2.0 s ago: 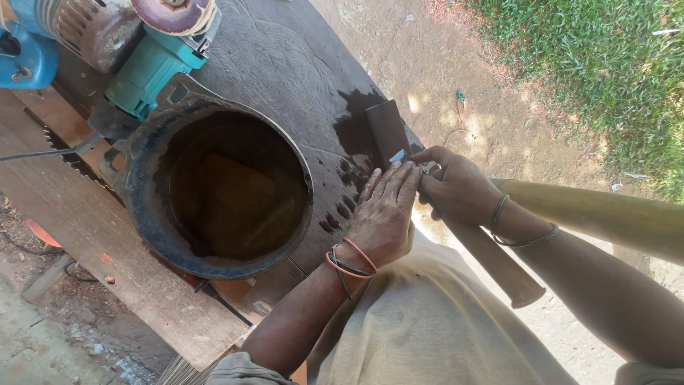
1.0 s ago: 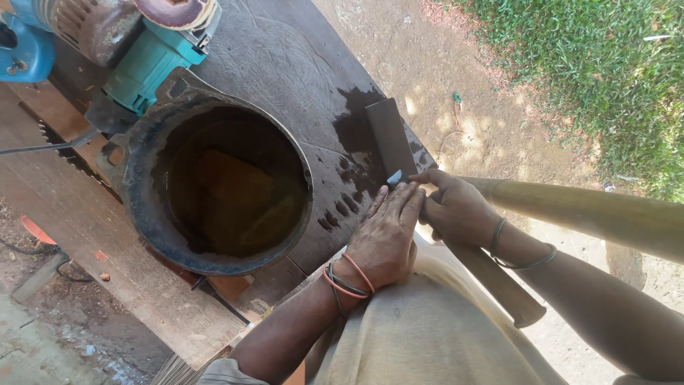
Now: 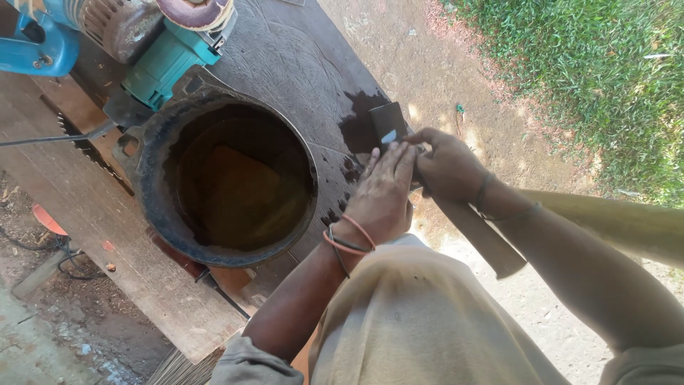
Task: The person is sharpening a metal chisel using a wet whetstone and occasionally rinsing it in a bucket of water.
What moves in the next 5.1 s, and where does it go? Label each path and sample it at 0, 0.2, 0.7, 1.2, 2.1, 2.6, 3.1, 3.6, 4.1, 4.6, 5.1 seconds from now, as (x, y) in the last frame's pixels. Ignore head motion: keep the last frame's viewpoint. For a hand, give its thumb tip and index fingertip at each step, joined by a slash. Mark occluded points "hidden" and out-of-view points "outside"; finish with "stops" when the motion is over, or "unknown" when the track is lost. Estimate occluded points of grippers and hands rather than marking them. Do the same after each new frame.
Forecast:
metal chisel with wooden handle: (451, 203) (467, 245) (460, 231) (455, 208) (466, 202) (456, 218) (447, 186) (433, 149) (474, 248) (476, 259) (485, 256)
left hand: (405, 198)/(408, 146) (409, 237)/(416, 185) (406, 226)/(410, 176) (402, 205)/(407, 152) (414, 244)/(435, 206) (405, 227)/(418, 180) (401, 201)/(408, 148) (394, 162)/(387, 107) (392, 244)/(404, 200) (405, 255)/(407, 214) (454, 286)/(444, 253)
right hand: (406, 157)/(402, 145) (419, 198)/(414, 182) (414, 184)/(410, 171) (410, 161)/(407, 151) (440, 186)/(429, 153) (427, 199)/(419, 180) (419, 175)/(412, 156) (406, 131)/(404, 92) (445, 248)/(459, 218) (446, 260)/(460, 231) (457, 254)/(476, 226)

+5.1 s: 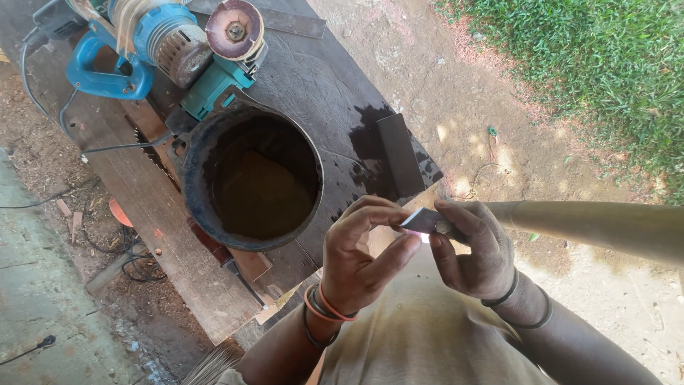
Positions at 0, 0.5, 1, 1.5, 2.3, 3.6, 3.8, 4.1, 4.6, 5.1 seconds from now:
metal chisel with wooden handle: (457, 231) (458, 233) (457, 235) (453, 235) (480, 232) (462, 222) (458, 215) (454, 206) (423, 186) (430, 239)
left hand: (415, 241)/(409, 216) (415, 235)/(399, 222) (402, 233)/(395, 217) (392, 226)/(392, 216) (400, 266)/(397, 246) (411, 221)/(407, 177) (408, 214)/(405, 171) (403, 203)/(401, 162) (380, 183)/(347, 141) (396, 221)/(391, 196)
right hand: (436, 232)/(446, 203) (434, 236)/(445, 205) (432, 236)/(440, 209) (431, 235)/(438, 206) (438, 189)/(440, 168) (412, 181)/(415, 167) (411, 174)/(413, 163) (408, 166)/(413, 154) (390, 176)/(406, 137) (396, 242)/(412, 205)

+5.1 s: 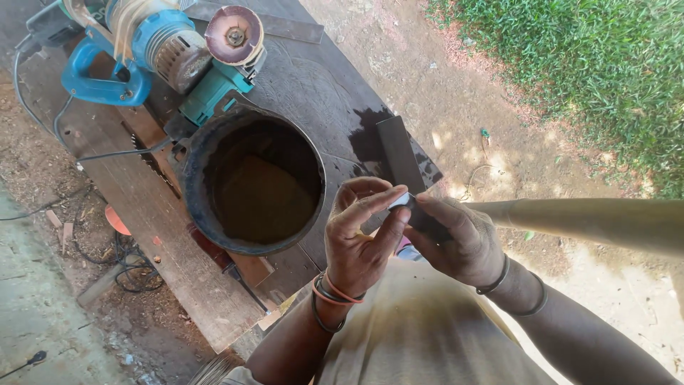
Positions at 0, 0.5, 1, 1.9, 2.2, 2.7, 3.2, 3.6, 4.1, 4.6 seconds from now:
metal chisel with wooden handle: (440, 231) (445, 245) (460, 247) (459, 223) (456, 209) (449, 193) (441, 175) (445, 172) (467, 229) (478, 245)
left hand: (408, 213)/(403, 188) (416, 219)/(405, 198) (393, 230)/(391, 196) (410, 231)/(416, 194) (405, 226)/(410, 181) (402, 206)/(405, 167) (395, 191)/(397, 147) (401, 174)/(390, 148) (446, 239)/(443, 218) (454, 255)/(447, 235)
right hand: (406, 236)/(423, 197) (416, 249)/(431, 216) (441, 251)/(436, 217) (427, 199)/(423, 180) (420, 188)/(417, 169) (418, 172)/(413, 153) (409, 154)/(405, 135) (431, 170)/(440, 144) (449, 238)/(468, 208) (455, 249)/(475, 219)

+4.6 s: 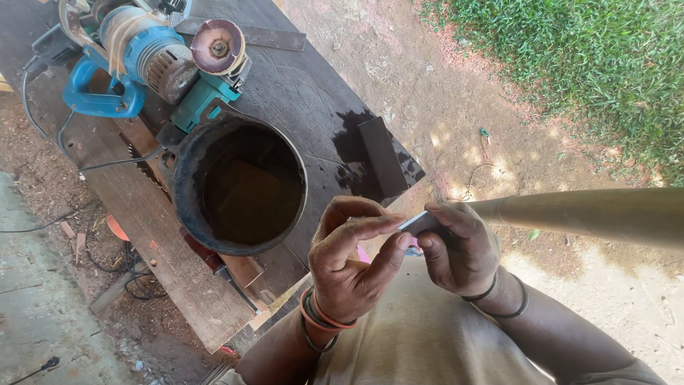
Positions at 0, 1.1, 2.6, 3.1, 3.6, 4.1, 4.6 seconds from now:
metal chisel with wooden handle: (440, 231) (438, 240) (442, 212) (413, 174) (349, 131) (352, 124) (414, 159)
narrow dark whetstone: (383, 157) (383, 157) (383, 157) (386, 151) (311, 115) (271, 116) (271, 116)
left hand: (408, 238)/(399, 218) (383, 225)/(392, 201) (220, 254)/(251, 198) (205, 277)/(186, 279) (223, 241)/(194, 227) (256, 196)/(241, 160) (255, 219)/(221, 180)
right hand: (421, 236)/(435, 205) (417, 241)/(422, 214) (387, 200)/(413, 162) (366, 182)/(401, 153) (305, 137)/(333, 113) (296, 116)/(326, 99) (362, 137)/(384, 118)

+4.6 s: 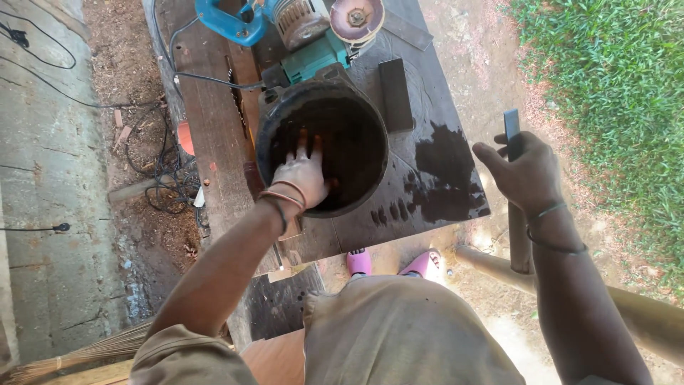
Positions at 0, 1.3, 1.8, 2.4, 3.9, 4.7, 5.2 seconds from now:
metal chisel with wooden handle: (517, 192) (503, 266) (516, 266) (548, 282) (523, 235) (527, 225) (522, 224)
wide brown whetstone: hidden (307, 164) (315, 173) (448, 175) (449, 167) stops
left hand: (330, 183)/(316, 134) (298, 200)/(294, 157) (315, 210)/(305, 160) (423, 175)/(460, 175) (331, 160)/(323, 146) (442, 164)/(460, 151) (406, 238)/(417, 217)
right hand: (477, 151)/(501, 144) (494, 225)/(497, 203) (513, 227)/(511, 203) (546, 245)/(538, 219) (453, 213)/(460, 179) (468, 191)/(466, 165) (473, 190)/(470, 174)

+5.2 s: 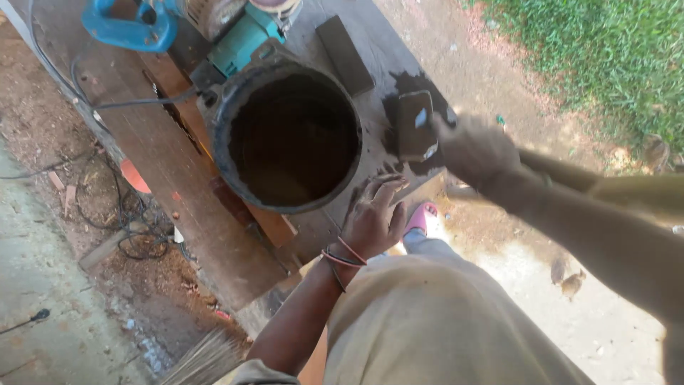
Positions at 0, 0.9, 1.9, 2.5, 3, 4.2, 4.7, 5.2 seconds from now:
metal chisel with wooden handle: (504, 155) (503, 146) (503, 152) (503, 153) (503, 156) (509, 178) (504, 197) (507, 152)
left hand: (401, 208)/(405, 184) (396, 217)/(392, 204) (397, 214)/(390, 199) (398, 214)/(390, 199) (399, 217)/(396, 201) stops
right hand: (448, 138)/(439, 122) (421, 155)/(433, 110) (440, 137)/(434, 114) (443, 135)/(438, 111) (447, 141)/(435, 112) (457, 161)/(437, 133) (445, 177)/(431, 150) (444, 136)/(436, 107)

